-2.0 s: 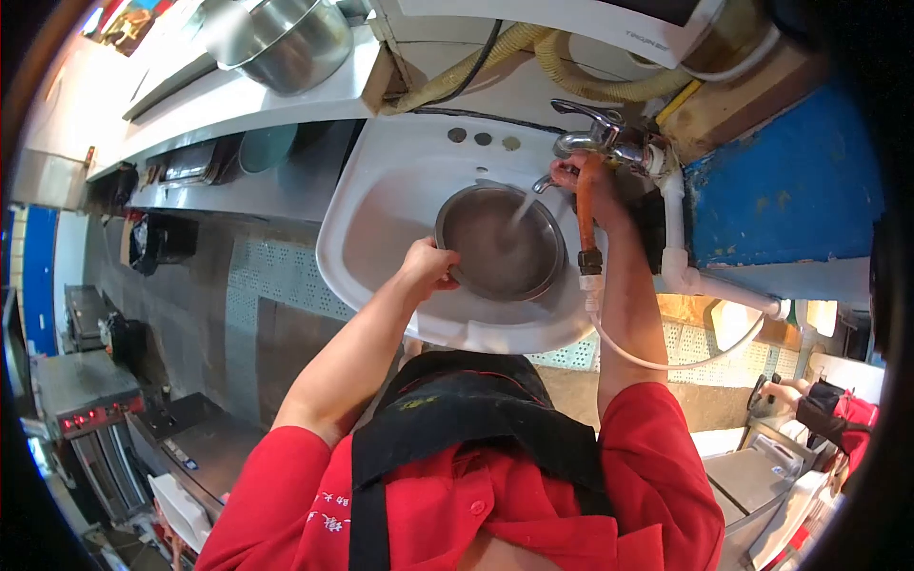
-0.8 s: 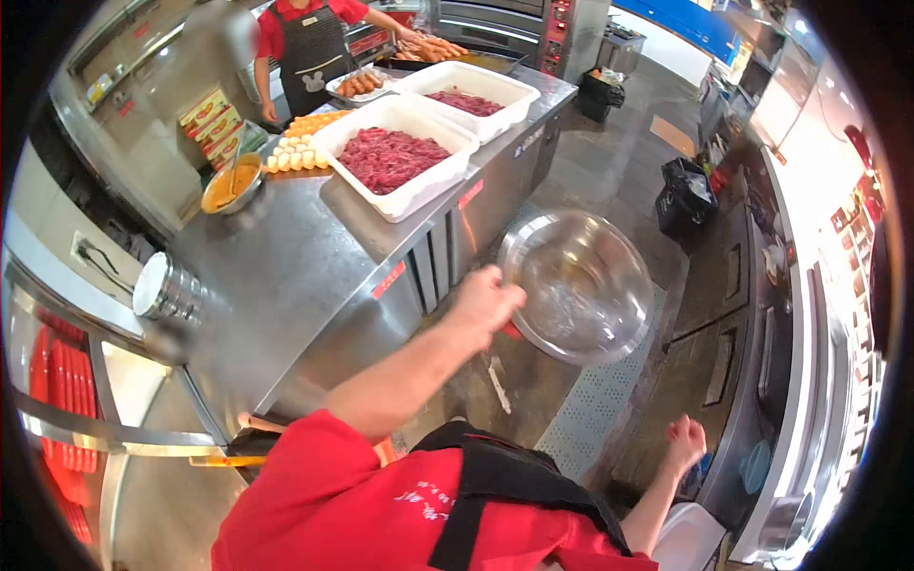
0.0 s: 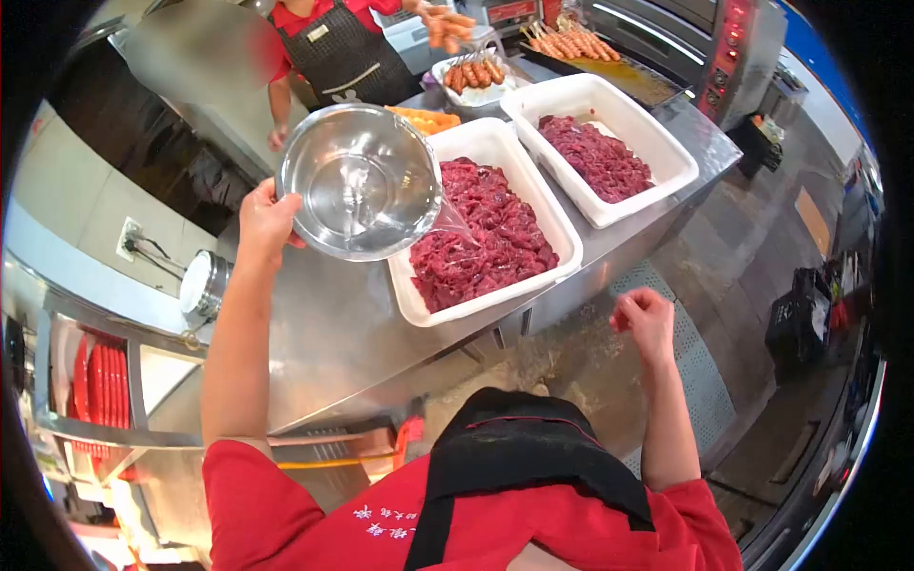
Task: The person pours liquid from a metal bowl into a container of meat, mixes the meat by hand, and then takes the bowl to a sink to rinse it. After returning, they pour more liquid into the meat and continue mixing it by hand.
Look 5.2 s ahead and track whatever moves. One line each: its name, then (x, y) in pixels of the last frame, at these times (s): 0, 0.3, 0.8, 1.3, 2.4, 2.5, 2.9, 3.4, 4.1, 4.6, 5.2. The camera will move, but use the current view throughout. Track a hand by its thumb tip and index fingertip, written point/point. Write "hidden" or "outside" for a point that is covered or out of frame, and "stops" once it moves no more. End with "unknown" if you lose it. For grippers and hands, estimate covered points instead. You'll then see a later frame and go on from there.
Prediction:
stainless steel bowl: (358, 183) (358, 169) (383, 150) (506, 106) (308, 337) (311, 354) (331, 321) (350, 287) stops
pile of sliced raw red meat: (596, 157) (596, 157) (596, 157) (596, 157) (588, 164) (588, 173) (586, 156) (594, 160) (623, 139) (601, 156) (597, 145)
left hand: (298, 197)/(301, 191) (300, 183)/(301, 176) (331, 158)/(331, 147) (472, 98)/(468, 87) (309, 377)/(308, 380) (315, 393)/(317, 395) (330, 346)/(331, 351) (572, 121)/(548, 123) (614, 117)/(599, 121) (631, 201)/(597, 175) (590, 130)/(546, 119)
right hand: (623, 296)/(621, 306) (535, 226)/(539, 236) (457, 210)/(455, 214) (560, 132)/(553, 137) (571, 122)/(564, 115) (552, 135)/(547, 128) (614, 167)/(585, 155) (581, 139)/(564, 126) (619, 132)/(597, 128) (654, 197)/(618, 156) (591, 140)/(572, 111)

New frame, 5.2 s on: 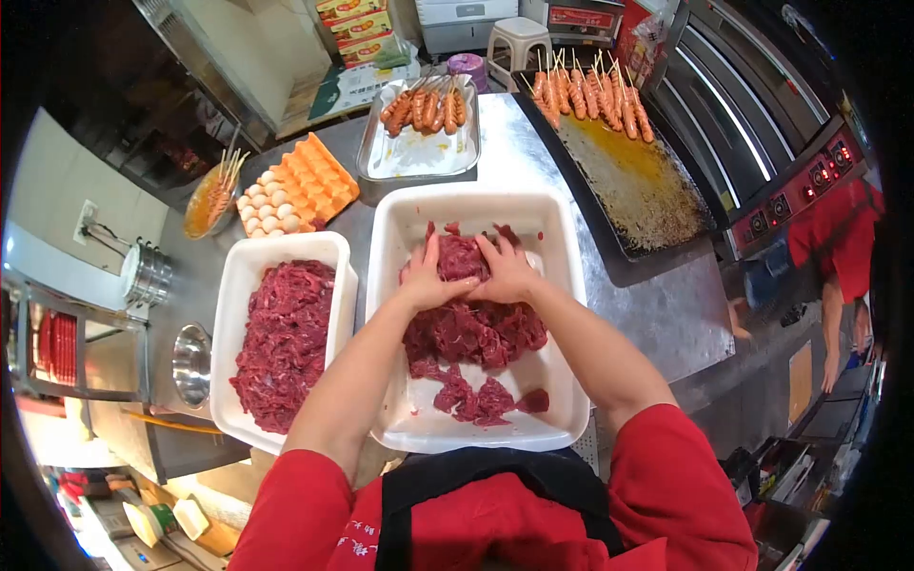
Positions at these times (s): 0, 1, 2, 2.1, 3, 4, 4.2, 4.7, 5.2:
pile of sliced raw red meat: (471, 314) (466, 351) (463, 332) (453, 338) (480, 326) (482, 327) (468, 319) stops
left hand: (475, 289)/(434, 240) (439, 392)/(441, 350) (415, 338)/(408, 322) (404, 336)/(400, 321) (399, 341)/(398, 325) unknown
right hand: (469, 303)/(481, 238) (487, 365)/(493, 325) (438, 297)/(446, 266) (444, 331)/(435, 305) (455, 290)/(455, 261) (485, 290)/(479, 260) (429, 367)/(419, 334) (421, 363)/(414, 326) (423, 382)/(415, 345)

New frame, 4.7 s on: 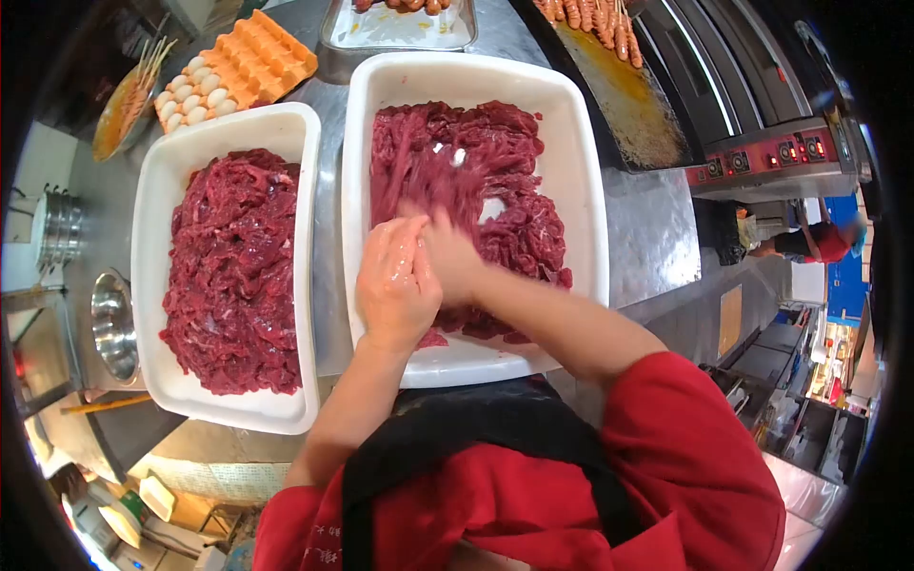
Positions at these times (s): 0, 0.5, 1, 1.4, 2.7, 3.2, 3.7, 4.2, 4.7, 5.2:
pile of sliced raw red meat: (467, 217) (470, 219) (473, 228) (515, 239) (503, 224) (477, 212) (480, 252) (525, 172) (478, 248) (497, 271)
left hand: (416, 242)/(422, 223) (413, 236)/(421, 218) (447, 283)/(415, 254) (520, 202)/(513, 193) (526, 195)/(502, 155) (439, 192)/(432, 161) (486, 300)/(442, 227) (536, 123)/(510, 99) (458, 210)/(455, 143) (511, 243)/(480, 203)
right hand: (410, 272)/(398, 225) (413, 296)/(399, 250) (519, 316)/(537, 249) (528, 242)/(515, 184) (519, 174)/(509, 147) (521, 193)/(509, 164) (516, 309)/(497, 218) (566, 133)/(548, 117) (482, 197)/(473, 141) (494, 268)/(469, 224)

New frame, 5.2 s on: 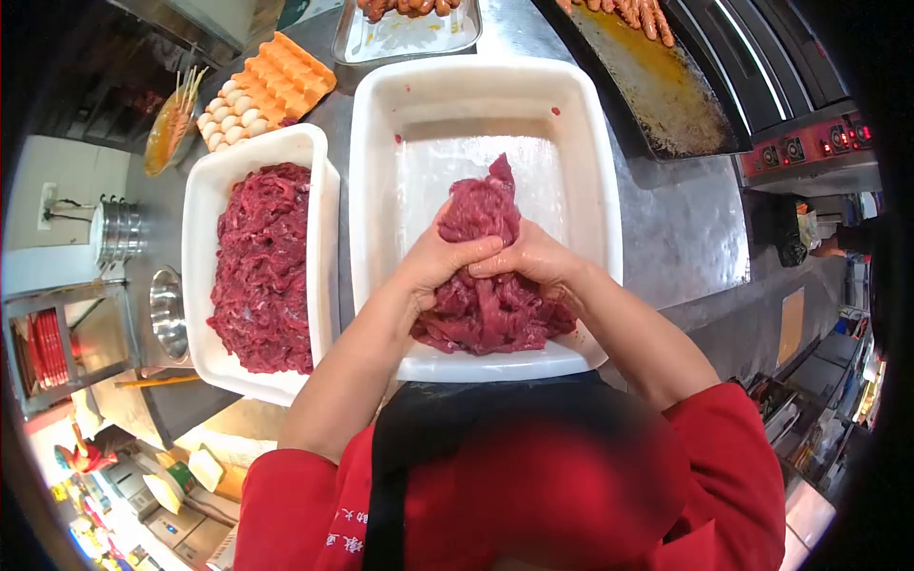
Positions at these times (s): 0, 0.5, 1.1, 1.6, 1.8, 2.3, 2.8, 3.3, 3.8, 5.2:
stainless steel bowl: (169, 313) (169, 313) (169, 313) (169, 313) (169, 313) (169, 313) (171, 321) (108, 308) (336, 194) (159, 318)
pile of sliced raw red meat: (488, 271) (482, 198) (480, 249) (480, 238) (478, 229) (446, 241) (480, 223) (480, 222) (501, 227) (471, 226)
left hand: (499, 243)/(479, 203) (474, 177)/(468, 147) (494, 237)/(473, 194) (455, 302)/(457, 256) (439, 323)/(438, 292) (178, 378)/(183, 378) (182, 359)/(183, 355) (116, 372)/(118, 384) (252, 264)/(237, 223) (156, 371)/(152, 375)
right hand: (475, 270)/(464, 225) (523, 179)/(507, 152) (474, 264)/(473, 202) (514, 280)/(497, 236) (492, 321)/(458, 299) (422, 223)/(404, 193) (479, 172)/(479, 144) (518, 227)/(509, 189) (492, 268)/(479, 248) (428, 296)/(418, 249)

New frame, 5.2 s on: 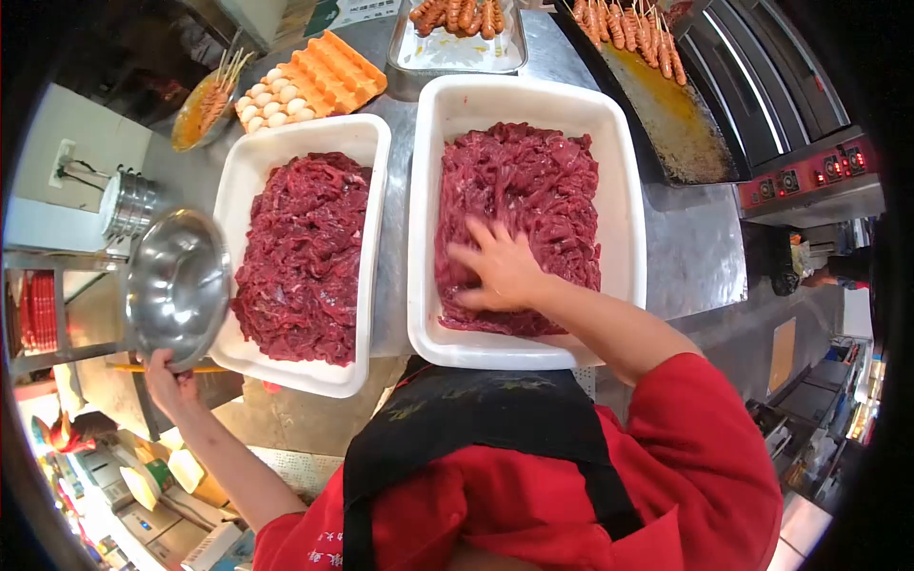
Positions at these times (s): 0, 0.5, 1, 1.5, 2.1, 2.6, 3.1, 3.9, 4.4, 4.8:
stainless steel bowl: (177, 290) (184, 306) (189, 270) stops
pile of sliced raw red meat: (517, 228) (510, 227) (518, 232) (528, 230) (540, 264) (531, 258) (553, 211) (532, 225) (523, 241) (543, 233)
left hand: (166, 345)/(161, 350) (190, 344)/(187, 354) (158, 268)/(146, 263) (512, 151)/(494, 131) (524, 202)/(530, 200) (511, 276)/(492, 251) (559, 220)/(551, 184) (539, 211)/(530, 182) (515, 218)/(482, 198) (520, 201)/(522, 188)
right hand: (472, 290)/(464, 246) (471, 220)/(473, 186) (505, 212)/(488, 162) (557, 185)/(531, 146) (556, 222)/(535, 213) (560, 303)/(576, 255) (564, 200)/(556, 161) (542, 226)/(526, 193) (539, 236)/(554, 185) (551, 185)/(543, 145)

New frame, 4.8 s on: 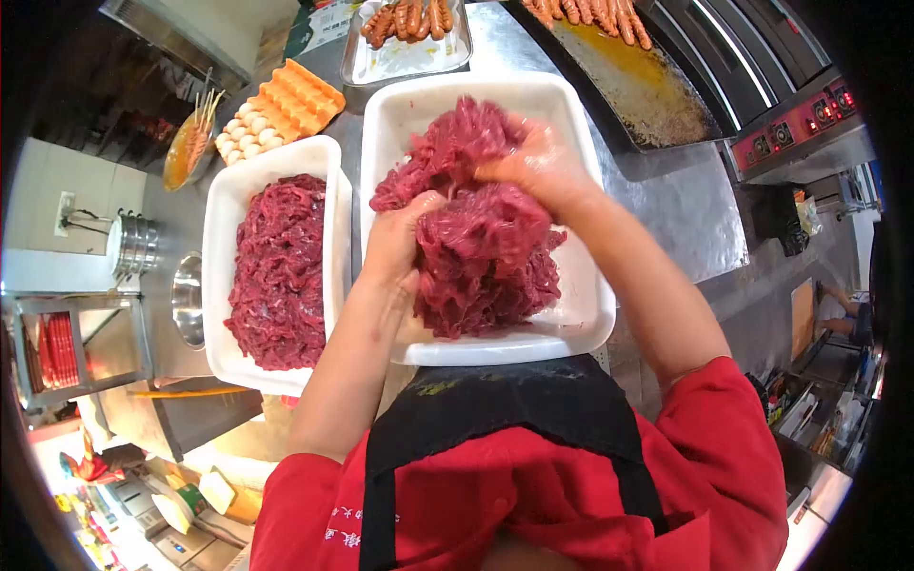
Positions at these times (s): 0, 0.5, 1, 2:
pile of sliced raw red meat: (473, 221) (481, 234) (488, 273) (481, 233)
left hand: (443, 193)/(451, 180) (438, 222)/(433, 173) (465, 200)/(478, 206) (445, 226)/(446, 176)
right hand: (465, 171)/(459, 134) (495, 208)/(452, 152) (463, 213)/(463, 219) (468, 168)/(465, 141)

